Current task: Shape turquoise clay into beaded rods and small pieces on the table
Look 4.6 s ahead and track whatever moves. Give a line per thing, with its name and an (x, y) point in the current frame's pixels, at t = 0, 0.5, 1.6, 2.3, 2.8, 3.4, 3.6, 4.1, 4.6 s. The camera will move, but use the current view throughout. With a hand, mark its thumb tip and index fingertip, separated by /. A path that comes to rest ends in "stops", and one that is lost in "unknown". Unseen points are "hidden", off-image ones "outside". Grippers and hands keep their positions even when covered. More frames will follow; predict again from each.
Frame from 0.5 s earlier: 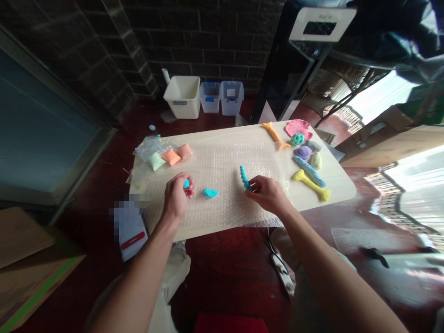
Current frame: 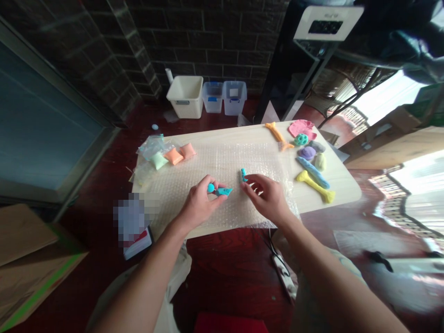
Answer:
small turquoise clay ball: (211, 188) (219, 190) (222, 194) (215, 191) (216, 192) (213, 189) (215, 186) (228, 184) (235, 191)
left hand: (226, 196)/(217, 192) (233, 198)/(225, 195) (235, 197)/(228, 196) (224, 194)/(220, 193) (233, 197)/(222, 196) (225, 193)/(217, 190) (215, 183)/(220, 187) (228, 182)/(229, 178) (235, 186)/(236, 187)
right hand: (242, 185)/(243, 181) (234, 196)/(233, 195) (232, 196)/(234, 197) (247, 180)/(248, 183) (229, 195)/(229, 197) (238, 185)/(236, 183) (239, 186)/(236, 183) (237, 191)/(243, 189) (235, 197)/(235, 190)

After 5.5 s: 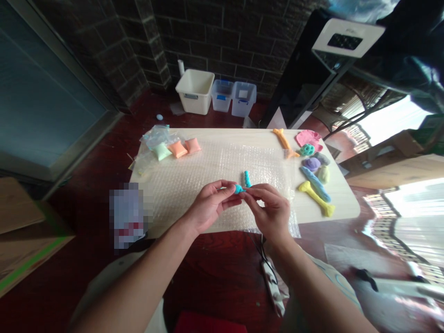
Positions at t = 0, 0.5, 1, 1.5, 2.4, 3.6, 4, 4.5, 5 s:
small turquoise clay ball: (239, 189) (239, 189) (243, 189) (241, 188) (239, 189) (241, 196) (232, 192) (252, 211) (247, 194)
left hand: (238, 187)/(236, 188) (240, 191)/(233, 187) (242, 193)/(240, 185) (243, 192)/(242, 184) (242, 193)/(238, 185) (240, 188)/(247, 188) (239, 194)/(240, 189) (255, 209)/(257, 210) (254, 190)/(256, 196)
right hand: (243, 194)/(241, 193) (244, 196)/(241, 186) (245, 195)/(244, 187) (244, 196)/(244, 186) (244, 195)/(238, 187) (241, 201)/(237, 191) (240, 205)/(234, 188) (253, 217)/(249, 209) (246, 204)/(245, 186)

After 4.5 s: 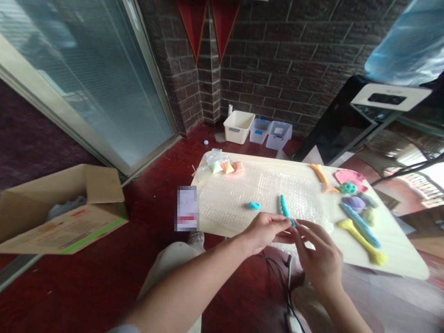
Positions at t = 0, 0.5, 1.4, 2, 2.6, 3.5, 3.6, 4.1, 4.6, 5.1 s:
small turquoise clay ball: (292, 223) (288, 209) (282, 208) (285, 212) (287, 208) (287, 211) (285, 212) (288, 207) (291, 220) (318, 215)
left hand: (296, 219)/(296, 225) (295, 204)/(295, 213) (294, 213)/(285, 212) (291, 207)/(290, 209) (289, 205)/(289, 205) (288, 207)/(286, 209) (289, 207)/(287, 208) (293, 209)/(291, 204) (294, 212)/(289, 213) (273, 194)/(273, 200)
right hand: (292, 229)/(288, 222) (286, 217)/(286, 202) (284, 218)/(280, 203) (283, 217)/(282, 205) (287, 213)/(286, 206) (285, 216)/(285, 209) (284, 217)/(284, 206) (291, 213)/(287, 208) (286, 224)/(284, 210) (323, 210)/(322, 212)

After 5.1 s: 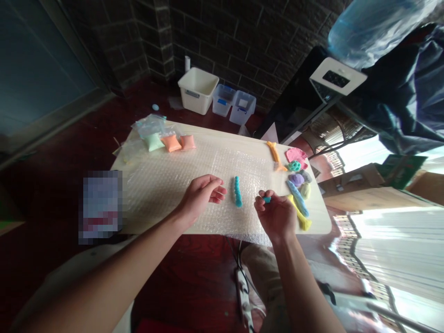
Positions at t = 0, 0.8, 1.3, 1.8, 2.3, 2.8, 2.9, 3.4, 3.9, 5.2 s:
small turquoise clay ball: (267, 200) (259, 207) (236, 201) (214, 196) (215, 196) (216, 195) (221, 197) (215, 195) (223, 196) (223, 199)
left hand: (223, 180)/(224, 186) (243, 200)/(243, 211) (252, 217)/(250, 222) (220, 176)/(216, 200) (229, 180)/(230, 189) (227, 185)/(222, 195) (231, 187)/(231, 191) (225, 173)/(221, 196) (230, 181)/(233, 190) (227, 191)/(231, 191)
right hand: (272, 194)/(272, 196) (265, 188)/(251, 193) (248, 211)/(229, 195) (262, 201)/(248, 193) (248, 201)/(235, 199) (246, 200)/(232, 202) (246, 200)/(232, 202) (244, 200)/(231, 203) (245, 201)/(231, 203) (259, 194)/(246, 196)

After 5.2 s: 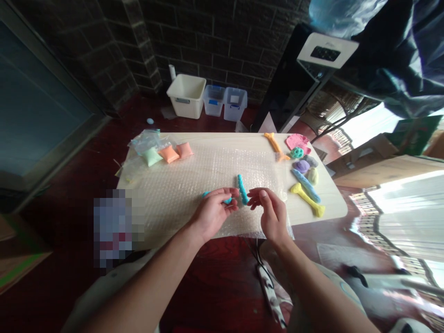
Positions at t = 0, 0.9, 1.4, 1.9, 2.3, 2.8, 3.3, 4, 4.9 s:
small turquoise clay ball: (228, 201) (229, 205) (230, 207) (242, 202) (251, 197) (247, 202) (241, 201) (246, 205) (245, 200)
left hand: (230, 192)/(234, 192) (239, 186)/(237, 199) (242, 188)/(237, 198) (234, 188)/(220, 209) (249, 200)/(248, 199) (247, 197)/(247, 194) (242, 191)/(245, 203) (247, 199)/(250, 201) (245, 197)/(248, 199)
right hand: (262, 190)/(250, 194) (259, 192)/(245, 197) (259, 192)/(245, 200) (257, 192)/(244, 202) (247, 204)/(244, 188) (243, 207)/(237, 196) (241, 209)/(240, 200) (241, 209)/(240, 199) (243, 207)/(243, 196)

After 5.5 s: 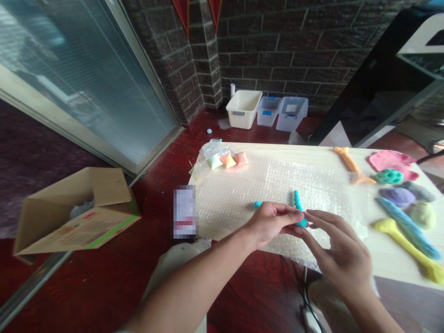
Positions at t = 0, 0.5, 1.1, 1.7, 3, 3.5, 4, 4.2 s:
small turquoise clay ball: (302, 222) (306, 223) (308, 226) hidden (309, 219) (309, 222) (293, 205) (280, 201)
left hand: (311, 215)/(307, 219) (313, 218)/(311, 222) (317, 221)/(310, 221) (316, 221)/(311, 217) (311, 214)/(316, 218) (314, 220)/(307, 214) (295, 199)/(290, 205) (287, 194)/(280, 198)
right hand: (303, 228)/(304, 216) (303, 228)/(303, 218) (303, 227)/(304, 219) (300, 228)/(302, 216) (307, 227)/(306, 213) (307, 230)/(303, 215) (313, 221)/(317, 208) (326, 206)/(322, 204)

